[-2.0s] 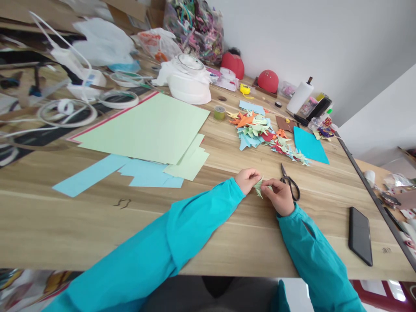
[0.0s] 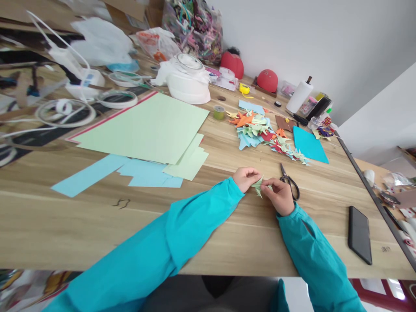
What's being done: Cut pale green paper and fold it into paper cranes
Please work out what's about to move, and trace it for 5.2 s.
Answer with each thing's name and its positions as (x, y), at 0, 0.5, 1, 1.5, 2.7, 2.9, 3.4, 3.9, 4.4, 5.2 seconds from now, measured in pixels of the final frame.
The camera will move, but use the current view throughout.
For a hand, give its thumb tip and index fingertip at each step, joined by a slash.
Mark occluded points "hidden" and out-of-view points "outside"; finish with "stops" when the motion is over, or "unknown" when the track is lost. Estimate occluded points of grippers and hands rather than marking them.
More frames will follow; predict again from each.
pale green paper crane: (257, 186) (258, 186) (257, 186) (258, 186) (267, 180) (266, 180) (266, 179) stops
right hand: (261, 186)/(261, 187) (261, 186)/(261, 187) (261, 186)/(261, 187) (261, 186)/(261, 187) (268, 180)/(269, 181) (268, 180)/(268, 181) (268, 181)/(270, 179) (268, 182)/(274, 178) (266, 183)/(271, 181) (269, 182)/(271, 179)

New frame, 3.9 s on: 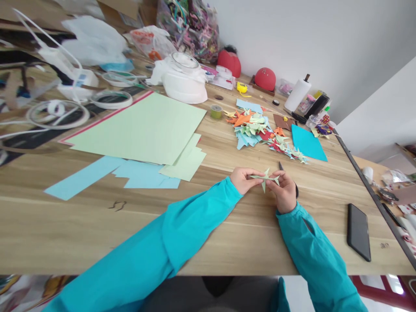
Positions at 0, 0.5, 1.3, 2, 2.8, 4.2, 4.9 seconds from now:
right hand: (266, 181)/(273, 177) (265, 182)/(269, 180) (267, 181)/(269, 178) (272, 178)/(273, 176) (267, 181)/(270, 177) (272, 176)/(268, 176) (281, 171)/(275, 178)

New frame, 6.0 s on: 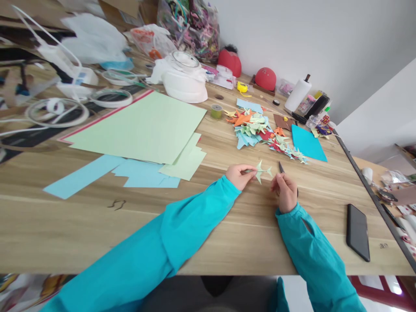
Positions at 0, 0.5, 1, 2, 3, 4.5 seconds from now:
pale green paper crane: (260, 172) (265, 180) (265, 181) (298, 156) stops
pale green paper sheet: (145, 127) (145, 127) (145, 127) (145, 127) (145, 127) (175, 104)
left hand: (257, 173)/(258, 170) (266, 182)/(263, 178) (265, 182)/(262, 177) (259, 169)/(257, 167) (259, 168)/(258, 168) (179, 124)/(173, 129)
right hand: (276, 173)/(273, 183) (264, 182)/(267, 181) (266, 182)/(269, 183) (303, 156)/(303, 159) (287, 173)/(285, 172) (282, 175)/(278, 173)

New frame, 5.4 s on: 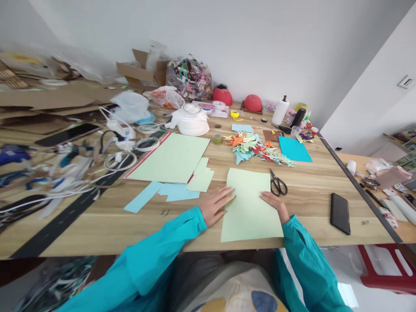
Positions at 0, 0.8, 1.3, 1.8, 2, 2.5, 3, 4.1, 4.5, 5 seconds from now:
pale green paper sheet: (251, 205) (249, 200) (252, 192) (246, 198) (243, 202) (244, 187) (247, 187) (246, 180) stops
right hand: (266, 204)/(260, 197) (265, 204)/(260, 197) (266, 205)/(260, 199) (264, 207)/(258, 198) (265, 214)/(259, 202) (265, 193)/(270, 190) (265, 195)/(272, 193) (268, 191)/(270, 191) stops

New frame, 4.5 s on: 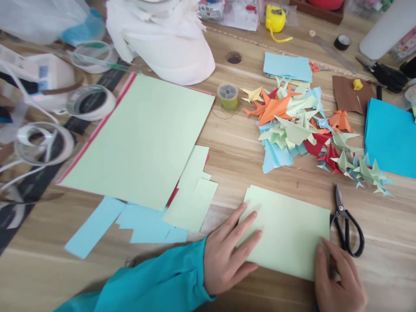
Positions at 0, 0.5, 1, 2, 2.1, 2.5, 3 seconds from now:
pale green paper sheet: (285, 232) (286, 235) (287, 237) (287, 236) (287, 236) (281, 235) (278, 237)
left hand: (254, 262)/(261, 236) (250, 257)/(256, 237) (251, 257)/(257, 236) (250, 254)/(256, 232) (251, 254)/(255, 232) (248, 250)/(256, 233) (246, 247)/(255, 232)

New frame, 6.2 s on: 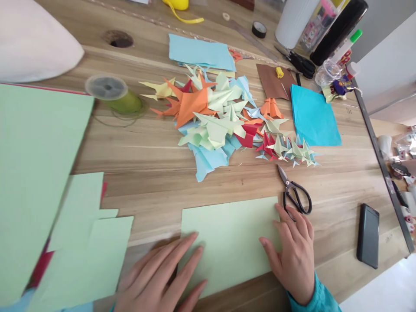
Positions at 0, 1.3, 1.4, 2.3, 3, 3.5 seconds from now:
right hand: (263, 236)/(271, 226) (267, 231)/(270, 211) (266, 231)/(270, 211) (268, 230)/(269, 208) (281, 229)/(283, 213) (278, 227)/(275, 210)

